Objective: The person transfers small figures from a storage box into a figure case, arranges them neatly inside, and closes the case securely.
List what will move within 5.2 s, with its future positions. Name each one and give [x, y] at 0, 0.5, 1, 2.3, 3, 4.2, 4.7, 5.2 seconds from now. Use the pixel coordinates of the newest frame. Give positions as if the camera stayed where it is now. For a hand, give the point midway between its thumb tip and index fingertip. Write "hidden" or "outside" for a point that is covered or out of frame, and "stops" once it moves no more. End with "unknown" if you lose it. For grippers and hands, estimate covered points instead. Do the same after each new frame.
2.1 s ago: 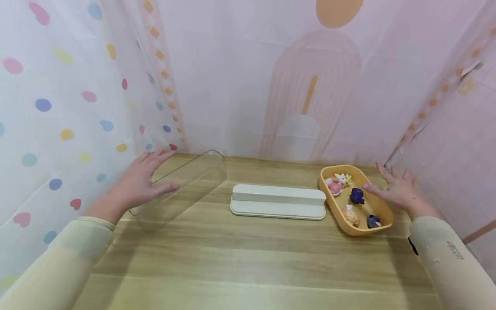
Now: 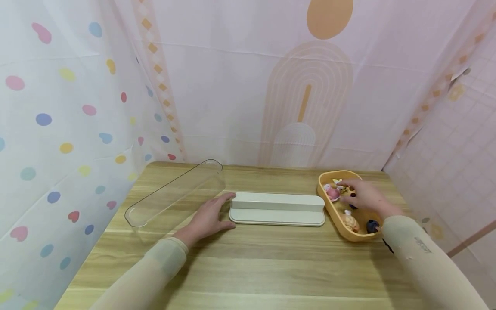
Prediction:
pink and white figure: [332, 193] [333, 194] [332, 194] [332, 188] [332, 188] [336, 185] [335, 181] [330, 179]
right hand: [326, 191] [315, 198] [316, 195] [316, 183] [319, 186] [323, 184] [323, 180] [318, 178]

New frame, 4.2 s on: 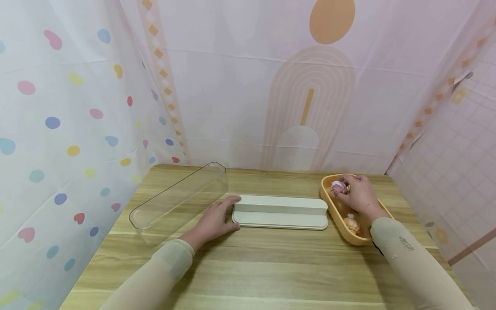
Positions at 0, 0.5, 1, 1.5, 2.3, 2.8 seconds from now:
pink and white figure: [339, 188] [337, 184] [333, 182] [319, 183] [302, 185] [289, 188]
right hand: [325, 187] [326, 183] [321, 181] [308, 181] [291, 184] [279, 187]

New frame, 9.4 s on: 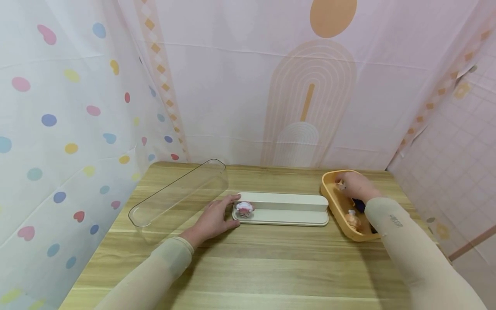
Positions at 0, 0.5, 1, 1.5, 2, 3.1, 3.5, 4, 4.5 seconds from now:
white and yellow figure: [341, 184] [342, 185] [340, 186] [342, 180] [327, 178] [273, 202] [266, 208] [262, 207] [261, 207]
right hand: [325, 184] [324, 184] [325, 189] [326, 182] [311, 178] [258, 203] [251, 208] [246, 207] [245, 206]

